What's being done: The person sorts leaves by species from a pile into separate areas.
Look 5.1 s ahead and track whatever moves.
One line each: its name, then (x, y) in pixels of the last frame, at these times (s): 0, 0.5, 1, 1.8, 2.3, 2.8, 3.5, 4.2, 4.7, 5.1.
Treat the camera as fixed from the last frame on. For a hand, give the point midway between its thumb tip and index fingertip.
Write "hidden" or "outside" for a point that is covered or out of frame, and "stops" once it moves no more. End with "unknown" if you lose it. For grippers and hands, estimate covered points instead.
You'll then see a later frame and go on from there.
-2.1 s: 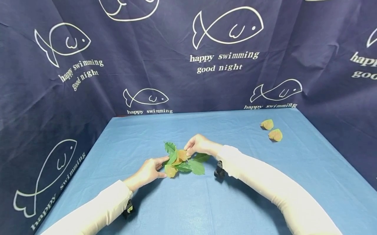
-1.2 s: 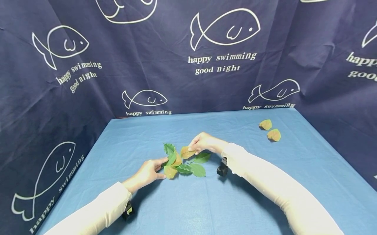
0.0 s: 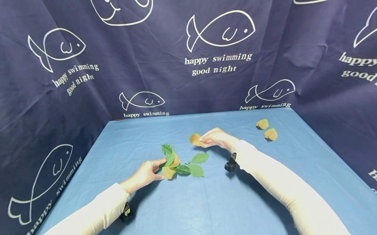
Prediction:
yellow leaf with green tip: (196, 140) (206, 134) (218, 128) (233, 122) (240, 121) (246, 121) (250, 119) (251, 121) (249, 123) (248, 124)
right hand: (204, 141) (214, 135) (225, 130) (241, 123) (250, 124) (255, 124) (260, 122) (262, 124) (260, 126) (259, 126)

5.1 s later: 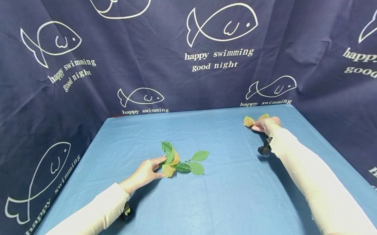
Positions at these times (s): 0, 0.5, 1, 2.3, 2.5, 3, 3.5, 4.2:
right hand: (260, 123) (263, 122) (268, 117) (238, 122) (229, 124) (216, 128) (206, 130) (193, 136)

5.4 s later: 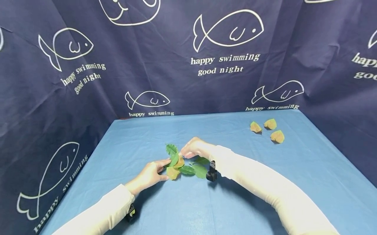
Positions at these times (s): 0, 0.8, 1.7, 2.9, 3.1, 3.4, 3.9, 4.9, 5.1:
yellow leaf with green tip: (180, 161) (180, 162) (182, 158) (201, 144) (204, 143) (211, 141) (223, 140) (244, 140) (247, 139)
right hand: (183, 154) (184, 159) (189, 153) (209, 142) (213, 142) (219, 140) (232, 140) (253, 139) (255, 138)

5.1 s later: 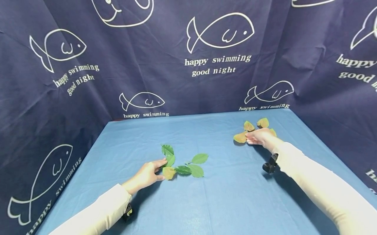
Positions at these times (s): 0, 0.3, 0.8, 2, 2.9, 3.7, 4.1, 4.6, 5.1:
yellow leaf with green tip: (240, 138) (243, 137) (247, 137) stops
right hand: (249, 136) (253, 136) (258, 135) (262, 136) (262, 134) (261, 126) (257, 120) (249, 119) (225, 126)

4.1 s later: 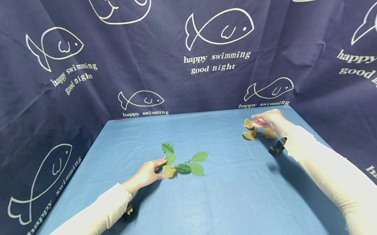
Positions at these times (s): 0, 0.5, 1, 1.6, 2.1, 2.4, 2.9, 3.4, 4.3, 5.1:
yellow leaf with green tip: (169, 171) (169, 171) (169, 171) (169, 171) (169, 171) (169, 171) (169, 171) (170, 171) (169, 168) (173, 144)
right hand: (257, 117) (248, 116) (225, 124) (203, 135) (188, 145) (181, 154) (177, 162) (177, 168) (175, 163) (182, 145)

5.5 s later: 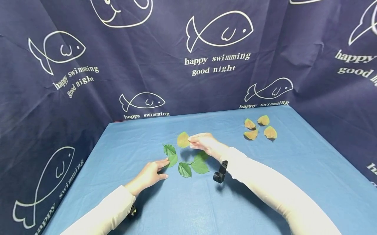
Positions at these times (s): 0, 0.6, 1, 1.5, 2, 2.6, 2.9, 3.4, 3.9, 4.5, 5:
yellow leaf with green tip: (183, 140) (199, 131) (206, 127) (217, 124) (226, 124) (236, 124) (237, 126) (238, 128) (238, 128) (238, 128) hidden
right hand: (192, 140) (208, 131) (214, 128) (226, 125) unknown

